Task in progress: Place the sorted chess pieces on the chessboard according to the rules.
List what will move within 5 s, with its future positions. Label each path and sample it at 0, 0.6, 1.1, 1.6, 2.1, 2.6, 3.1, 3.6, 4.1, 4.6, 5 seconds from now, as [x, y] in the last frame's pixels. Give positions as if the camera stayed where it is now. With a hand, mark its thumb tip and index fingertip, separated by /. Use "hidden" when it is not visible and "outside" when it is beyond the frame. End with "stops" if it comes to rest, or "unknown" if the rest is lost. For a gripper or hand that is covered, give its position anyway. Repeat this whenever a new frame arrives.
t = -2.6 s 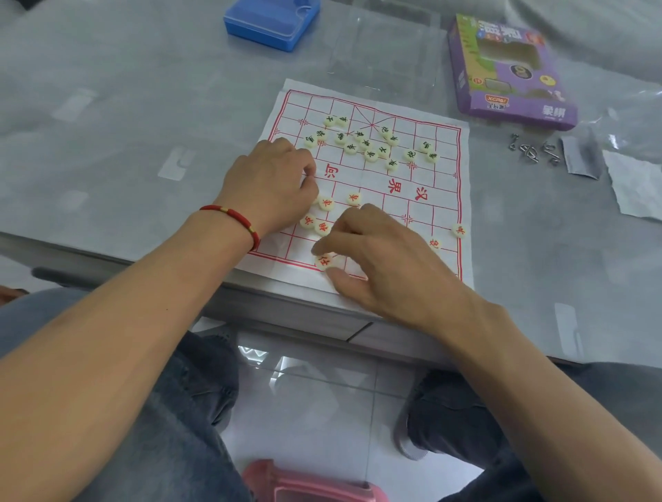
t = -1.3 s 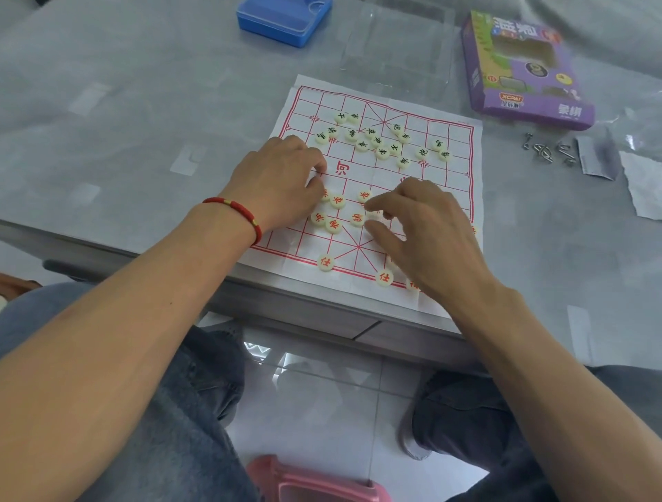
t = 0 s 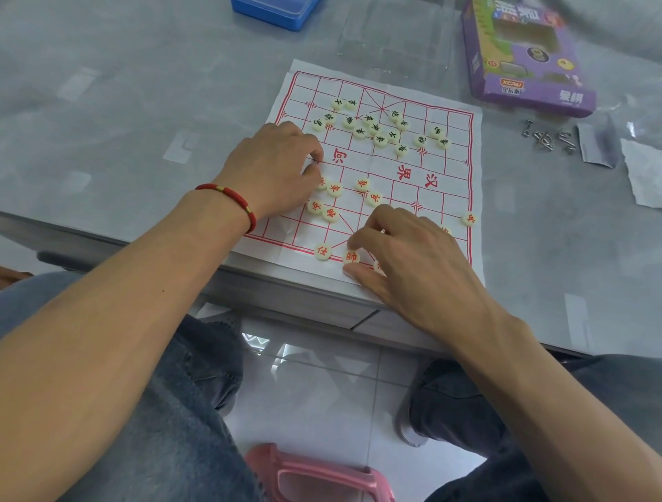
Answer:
red elephant chess piece: [330, 214] [330, 214] [351, 200] [290, 218] [291, 244] stops
red soldier chess piece: hidden hidden hidden [389, 234] [389, 234] [389, 234] [386, 231] [430, 189] [424, 202] [418, 202] hidden
left hand: [317, 160]/[319, 151] [306, 153]/[317, 150] [298, 145]/[311, 128] [290, 211]/[302, 208] [298, 234]/[311, 229] [291, 247]/[305, 229] [294, 250]/[305, 229] [282, 199]/[296, 189] [276, 182]/[289, 177] [268, 178]/[281, 175] [271, 175]/[284, 173]
right hand: [350, 262]/[358, 248] [347, 215]/[353, 200] [343, 198]/[357, 187] [390, 173]/[397, 172] [420, 201]/[413, 201] [397, 218]/[396, 207] [375, 228]/[380, 216] [424, 200]/[417, 175] [423, 208]/[417, 184] [418, 211]/[410, 189] [378, 197]/[387, 176]

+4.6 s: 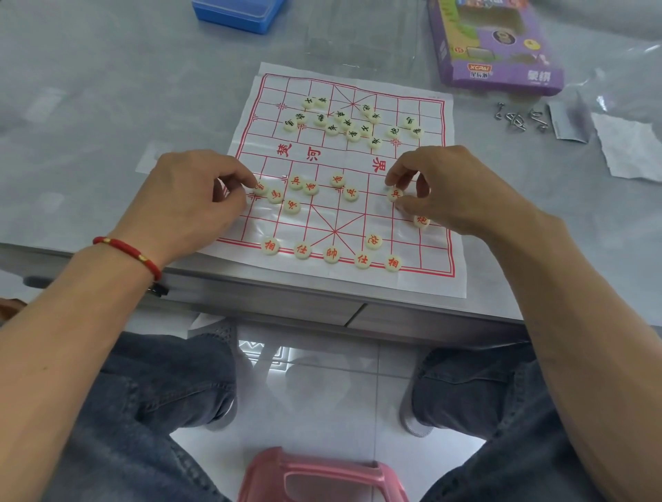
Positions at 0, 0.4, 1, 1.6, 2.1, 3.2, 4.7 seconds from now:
red chariot chess piece: [337, 180] [337, 180] [318, 178] stops
red soldier chess piece: [292, 206] [292, 206] [292, 206] [292, 206] [292, 206] [292, 206] [236, 167]
left hand: [241, 182]/[254, 177] [243, 179]/[256, 175] [240, 181]/[256, 178] [241, 176]/[254, 172] [238, 171]/[252, 167] [216, 148]/[229, 144] [219, 194]/[213, 155]
right hand: [395, 202]/[386, 181] [353, 191]/[361, 169] [323, 178]/[344, 168] [342, 186]/[341, 173] [309, 179]/[310, 159] [293, 175]/[292, 161] [227, 167]/[231, 153]

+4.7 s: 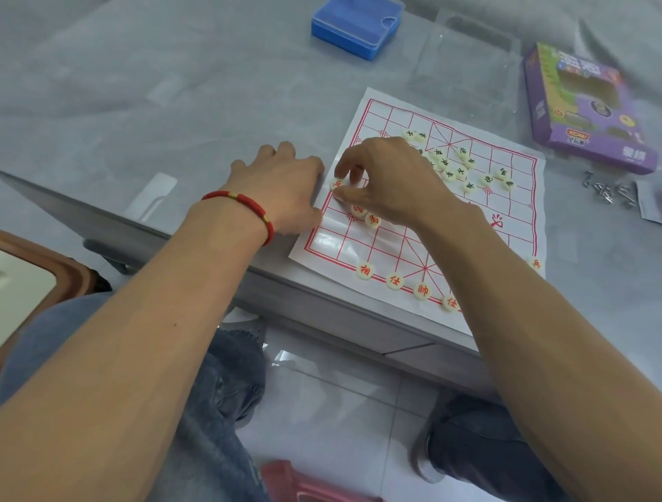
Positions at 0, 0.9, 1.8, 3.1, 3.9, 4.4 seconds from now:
red horse chess piece: [358, 211] [338, 240] [335, 261] stops
red horse chess piece: [372, 220] hidden hidden [526, 318] [509, 324] [507, 326]
left hand: [317, 208]/[317, 168] [309, 198]/[312, 165] [300, 191]/[310, 156] [311, 197]/[316, 168] stops
right hand: [331, 184]/[334, 170] [340, 246]/[321, 212] [332, 256]/[341, 236] [524, 333]/[522, 312] [499, 333]/[501, 298] [480, 325]/[481, 299]

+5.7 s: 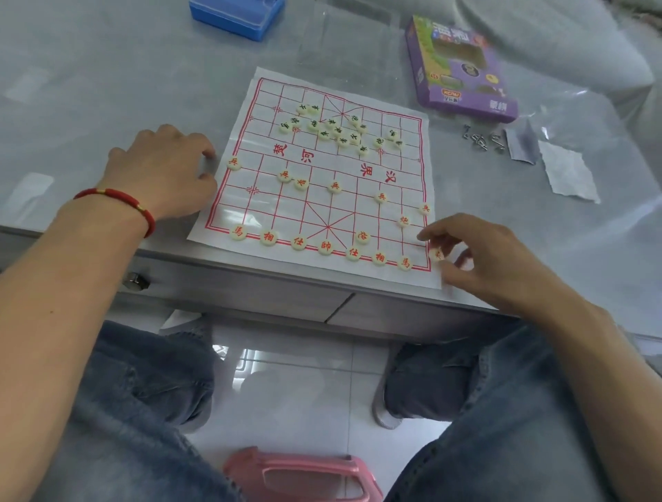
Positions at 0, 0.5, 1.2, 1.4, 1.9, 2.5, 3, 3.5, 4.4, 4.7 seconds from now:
red chariot chess piece: [435, 254] [434, 267] hidden hidden hidden hidden hidden [431, 267] stops
red chariot chess piece: [301, 183] [301, 183] [301, 183] [301, 183] [301, 183] [301, 183] [301, 183] [232, 209] [209, 226] [209, 226]
red cannon chess piece: [362, 237] [362, 237] [362, 237] [362, 237] [308, 197] [253, 188] stops
left hand: [209, 176]/[208, 150] [213, 186]/[212, 156] [217, 187]/[211, 159] [215, 186]/[211, 156] [209, 181]/[209, 158] [208, 174]/[207, 152] [213, 175]/[207, 152] [188, 170]/[204, 155] [189, 157]/[204, 147] [250, 120]/[266, 105]
right hand: [431, 266]/[419, 239] [433, 274]/[436, 258] [415, 249]/[419, 229] [363, 225]/[359, 212] [307, 199]/[301, 187] [249, 189]/[237, 170] [303, 176]/[309, 166] [229, 213]/[226, 199] [357, 185]/[350, 180] [419, 146]/[418, 141]

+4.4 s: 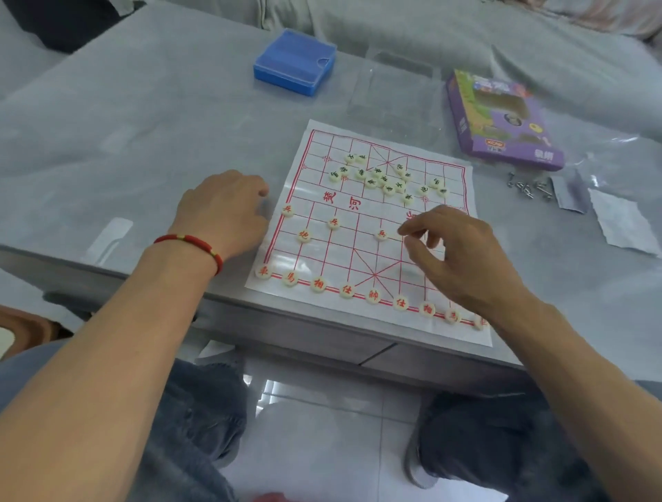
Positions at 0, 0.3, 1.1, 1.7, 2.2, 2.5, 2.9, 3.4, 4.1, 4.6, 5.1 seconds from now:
black elephant chess piece: [442, 190] [442, 190] [450, 158] [425, 159] stops
black horse chess piece: [437, 183] [437, 183] [437, 183] [437, 183] [437, 183] [437, 183] [437, 183] [447, 162] stops
black soldier chess piece: [424, 189] [424, 189] [424, 189] [424, 189] [424, 189] [424, 189] [424, 189] [424, 189] [424, 189] [431, 186] [445, 188]
left hand: [249, 206]/[261, 195] [306, 172]/[320, 159] [300, 135]/[298, 121] [299, 142]/[300, 126] [297, 149]/[298, 130] stops
right hand: [407, 236]/[399, 231] [466, 197]/[464, 191] [442, 156]/[446, 155] [432, 163]/[425, 148] [431, 163]/[427, 150] [429, 162]/[429, 154] [445, 160]/[441, 154] [447, 165]/[445, 156] [430, 179]/[431, 169] [427, 191]/[430, 175] [443, 193]/[441, 181]

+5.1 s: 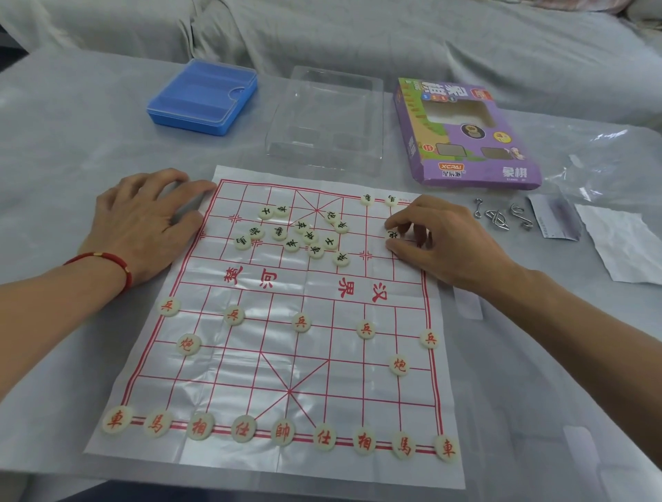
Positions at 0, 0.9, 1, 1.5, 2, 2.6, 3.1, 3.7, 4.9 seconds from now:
black soldier chess piece: [392, 235] hidden hidden hidden [420, 260] hidden hidden hidden [418, 259]
black cannon chess piece: [340, 227] [340, 227] [340, 227] [375, 218] [392, 236] stops
black soldier chess piece: [341, 259] [341, 259] [341, 259] [341, 259] [341, 259] [341, 259] [350, 254] [366, 252] [367, 253]
right hand: [389, 243]/[388, 226] [369, 227]/[373, 210] [347, 225]/[352, 207] [372, 222]/[376, 213] [425, 268]/[417, 253] [414, 254]/[415, 235] [338, 258]/[344, 240] [358, 257]/[358, 241] [343, 187]/[358, 182]

